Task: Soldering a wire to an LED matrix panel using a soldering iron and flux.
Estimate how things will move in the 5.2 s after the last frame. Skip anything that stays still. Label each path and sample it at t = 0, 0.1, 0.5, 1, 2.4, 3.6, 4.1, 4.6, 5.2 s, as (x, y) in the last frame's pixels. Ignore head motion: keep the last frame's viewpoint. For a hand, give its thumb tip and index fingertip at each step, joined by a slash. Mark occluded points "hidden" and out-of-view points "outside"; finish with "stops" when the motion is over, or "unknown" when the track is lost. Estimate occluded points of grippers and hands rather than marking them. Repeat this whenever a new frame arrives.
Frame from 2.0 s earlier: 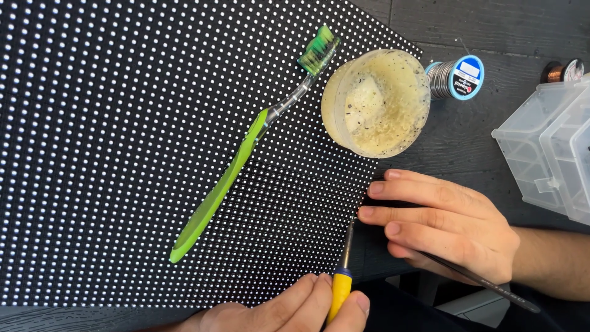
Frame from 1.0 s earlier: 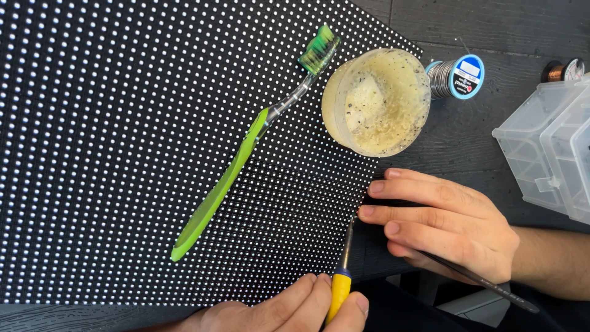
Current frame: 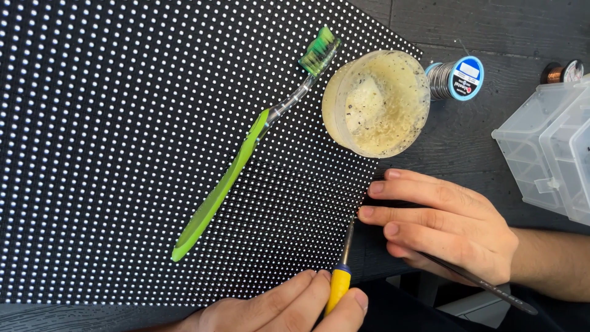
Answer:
left hand: (340, 309)/(355, 286) (344, 301)/(355, 292) (344, 309)/(358, 287) (342, 308)/(356, 286) (341, 305)/(358, 288) (346, 311)/(353, 296) (344, 310)/(350, 298) (345, 305)/(355, 293) (343, 296)/(355, 293)

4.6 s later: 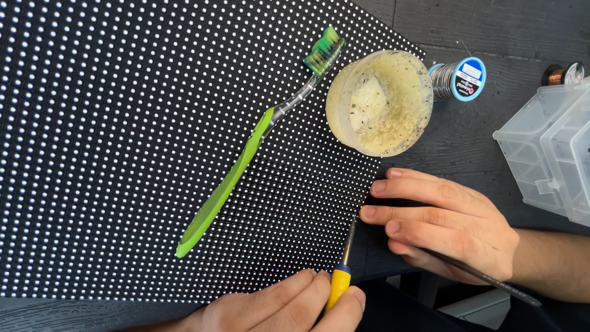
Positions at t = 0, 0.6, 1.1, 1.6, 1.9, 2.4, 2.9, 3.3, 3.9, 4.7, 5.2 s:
black tweezers: (447, 259) (448, 260) (451, 261) (472, 297) outside hidden hidden hidden hidden hidden hidden
left hand: (347, 305)/(357, 293) (346, 296)/(357, 293) (349, 309)/(360, 302) outside unknown
right hand: (398, 248)/(392, 227) (399, 248)/(395, 229) (399, 250)/(392, 231) (429, 283)/(414, 260) outside/(451, 322) unknown

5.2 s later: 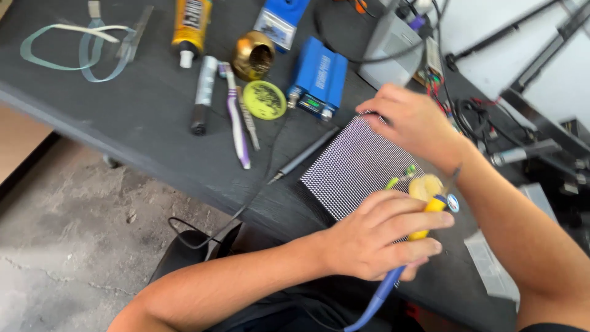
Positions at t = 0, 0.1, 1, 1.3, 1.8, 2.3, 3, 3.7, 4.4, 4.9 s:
yellow and blue soldering iron: (425, 222) (425, 220) (440, 235) (432, 239) (430, 235) (431, 231) (430, 233) (431, 230) (430, 234) (432, 229)
black tweezers: (385, 120) (404, 120) (475, 239) (474, 240) (469, 235) (467, 235) stops
left hand: (422, 253)/(437, 243) (419, 260)/(436, 243) (447, 246)/(445, 241) (431, 243)/(441, 241) (431, 237)/(438, 237) (435, 234)/(439, 234) (433, 237)/(438, 234) (442, 240)/(439, 236) (431, 237)/(437, 237) (440, 237)/(439, 234)
right hand: (369, 117)/(360, 110) (392, 118)/(379, 112) (464, 234)/(444, 233) (462, 235)/(442, 233) (458, 229)/(438, 232) (454, 230)/(436, 231) (455, 225)/(436, 232) stops

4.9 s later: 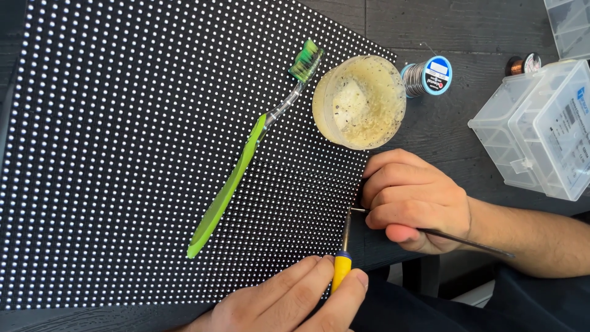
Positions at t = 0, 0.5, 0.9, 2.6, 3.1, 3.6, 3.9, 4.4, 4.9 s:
left hand: (352, 309)/(359, 276) (347, 297)/(357, 279) (344, 288)/(358, 280) (358, 326)/(359, 281) (362, 331)/(360, 280) (360, 331)/(360, 276) (361, 330)/(359, 277) (356, 327)/(358, 273) outside/(361, 280)

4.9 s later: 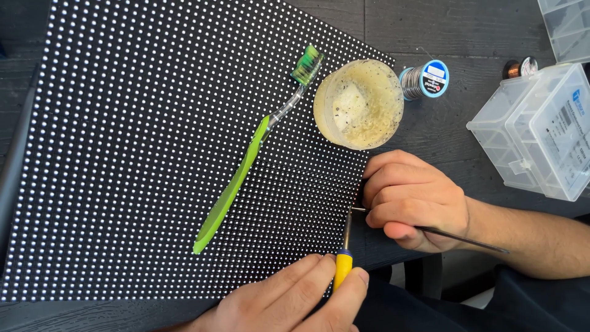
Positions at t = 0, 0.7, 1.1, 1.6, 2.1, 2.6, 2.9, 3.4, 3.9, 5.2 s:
left hand: (362, 325)/(360, 274) (347, 312)/(358, 270) (355, 321)/(361, 274) (354, 323)/(358, 271) (357, 319)/(360, 272) (359, 324)/(359, 272) (358, 322)/(359, 273) (358, 324)/(360, 271) (358, 328)/(361, 274) (358, 319)/(362, 271)

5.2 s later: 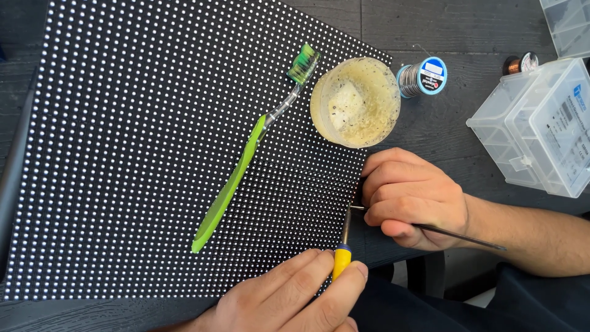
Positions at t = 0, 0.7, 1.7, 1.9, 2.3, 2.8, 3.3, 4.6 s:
left hand: (355, 316)/(358, 269) (352, 323)/(357, 270) (328, 276)/(357, 270) (339, 287)/(356, 276) (358, 291)/(364, 276) (345, 288)/(357, 272) (340, 274)/(352, 274) (338, 272)/(352, 275)

